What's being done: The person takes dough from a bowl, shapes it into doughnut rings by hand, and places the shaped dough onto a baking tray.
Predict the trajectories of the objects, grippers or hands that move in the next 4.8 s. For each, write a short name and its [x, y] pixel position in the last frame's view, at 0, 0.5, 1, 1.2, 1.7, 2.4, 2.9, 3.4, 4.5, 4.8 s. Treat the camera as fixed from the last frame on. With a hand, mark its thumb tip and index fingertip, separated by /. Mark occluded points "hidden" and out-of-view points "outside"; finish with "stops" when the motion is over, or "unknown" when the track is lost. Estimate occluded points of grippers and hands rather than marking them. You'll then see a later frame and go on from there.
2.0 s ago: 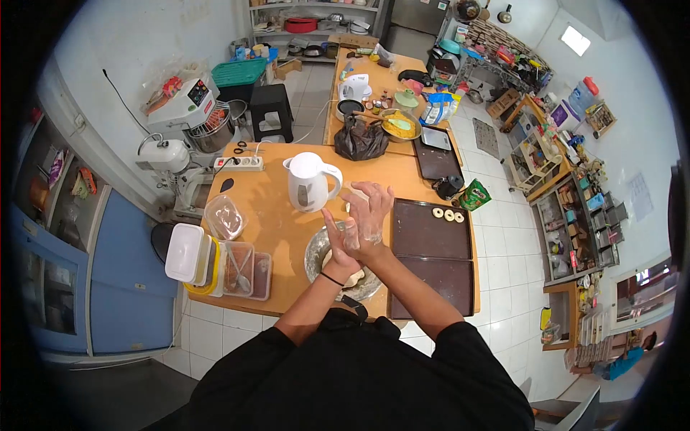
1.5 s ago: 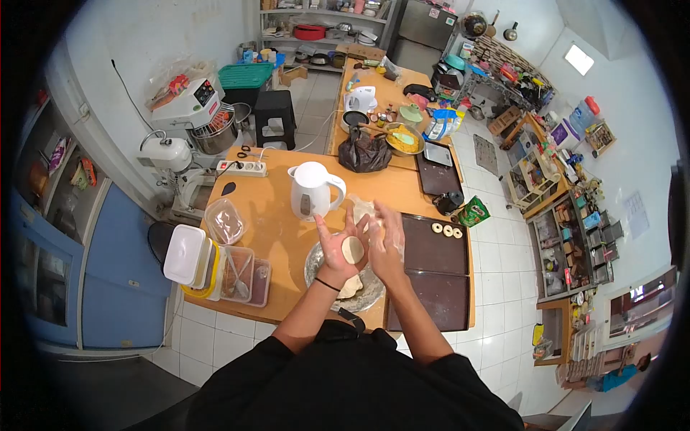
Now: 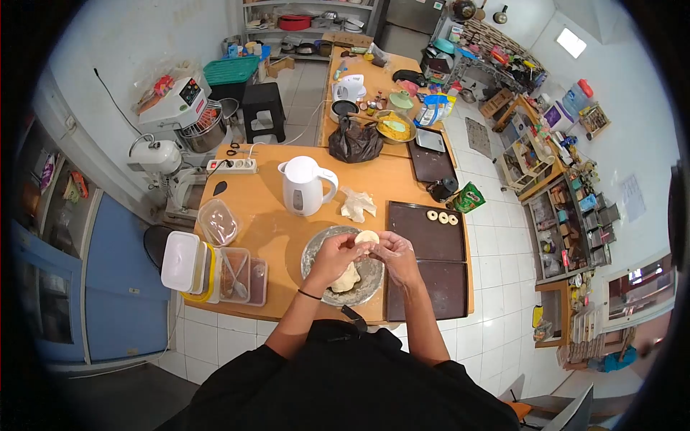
small piece of dough: [367, 239] [372, 237] [369, 247] [365, 247] [356, 248] [351, 252] [356, 244] [355, 246] [345, 249] [347, 252]
left hand: [364, 243]/[366, 239] [368, 240]/[365, 237] [363, 243]/[366, 239] [364, 247]/[365, 244] [353, 248]/[353, 244] [343, 248]/[351, 247] [345, 243]/[353, 241] [347, 248]/[352, 246] [344, 244]/[347, 248] [338, 240]/[346, 247]
right hand: [372, 240]/[372, 235] [379, 236]/[376, 234] [378, 241]/[371, 236] [373, 241]/[369, 239] [365, 242]/[360, 240] [361, 244]/[356, 241] [366, 237]/[360, 233] [365, 236]/[359, 235] [351, 254]/[352, 246] [356, 248]/[356, 239]

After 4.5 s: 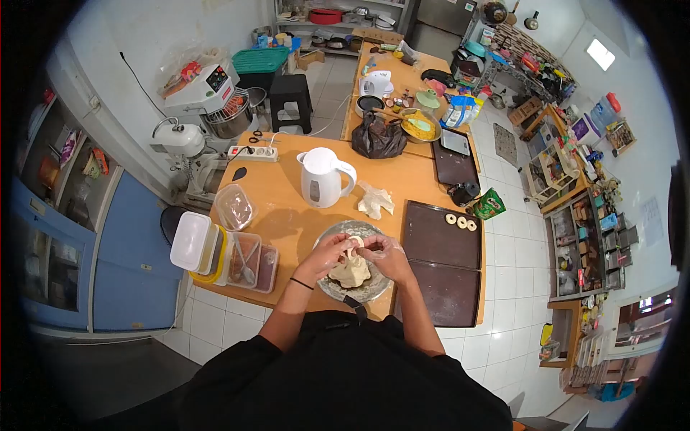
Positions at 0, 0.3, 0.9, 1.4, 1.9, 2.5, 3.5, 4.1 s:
left hand: [354, 238]/[357, 243] [348, 234]/[356, 242] [349, 231]/[358, 238] [344, 232]/[357, 237] [363, 245]/[365, 245] [359, 244]/[363, 246] [347, 236]/[357, 238] [335, 228]/[345, 227]
right hand: [360, 249]/[362, 241] [365, 244]/[367, 234] [370, 239]/[369, 232] [369, 241]/[369, 239] [374, 239]/[369, 236] [366, 247]/[366, 239] [372, 244]/[368, 232] [377, 238]/[373, 237]

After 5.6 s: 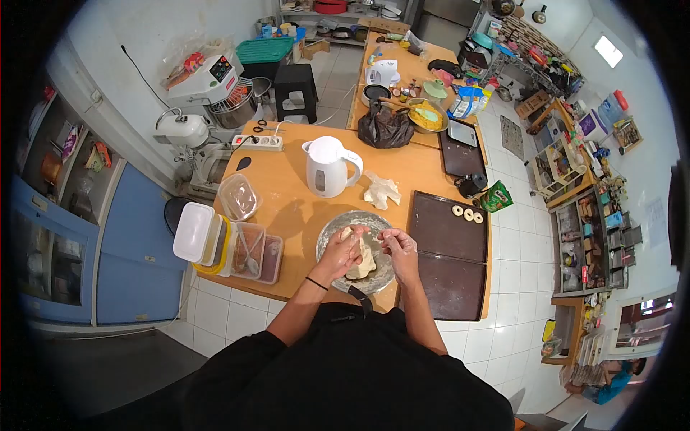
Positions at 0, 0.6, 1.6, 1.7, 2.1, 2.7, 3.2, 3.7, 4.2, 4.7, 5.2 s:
small piece of dough: [346, 234] [354, 246] [354, 254] [355, 255] [359, 260] [363, 252] [362, 249] hidden hidden hidden hidden
left hand: [358, 225]/[360, 237] [355, 225]/[362, 230] [352, 239]/[356, 255] [353, 241]/[357, 254] [356, 247]/[359, 252] [362, 242]/[366, 245] [363, 254]/[367, 242] [345, 230]/[366, 217] [325, 226]/[356, 215] [353, 234]/[368, 239] [359, 240]/[365, 241]
right hand: [386, 231]/[382, 233] [385, 234]/[379, 235] [373, 247]/[373, 243] [368, 252]/[368, 245] [365, 255]/[365, 247] [374, 236]/[371, 230] [374, 235]/[376, 224] [361, 238]/[372, 212] [358, 255]/[364, 244] [370, 243]/[371, 250] [371, 242]/[368, 242]

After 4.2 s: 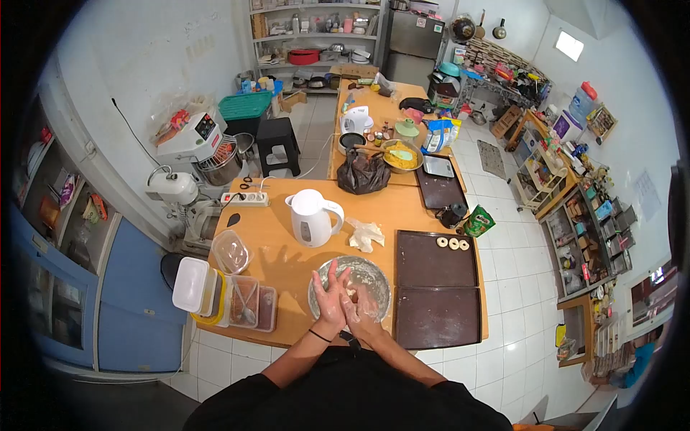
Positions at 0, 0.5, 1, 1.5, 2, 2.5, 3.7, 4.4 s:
left hand: [310, 272]/[338, 259] [338, 277]/[354, 281] [344, 282]/[351, 282] [352, 286]/[353, 282] [351, 286]/[352, 279] [348, 283]/[351, 279] [345, 269]/[360, 271] [349, 273]/[360, 273]
right hand: [343, 295]/[348, 285] [354, 284]/[357, 290] [356, 283]/[353, 284] [360, 280]/[357, 279] [358, 284]/[355, 278] [360, 281]/[357, 275] [355, 280]/[361, 262] [355, 284]/[357, 263]

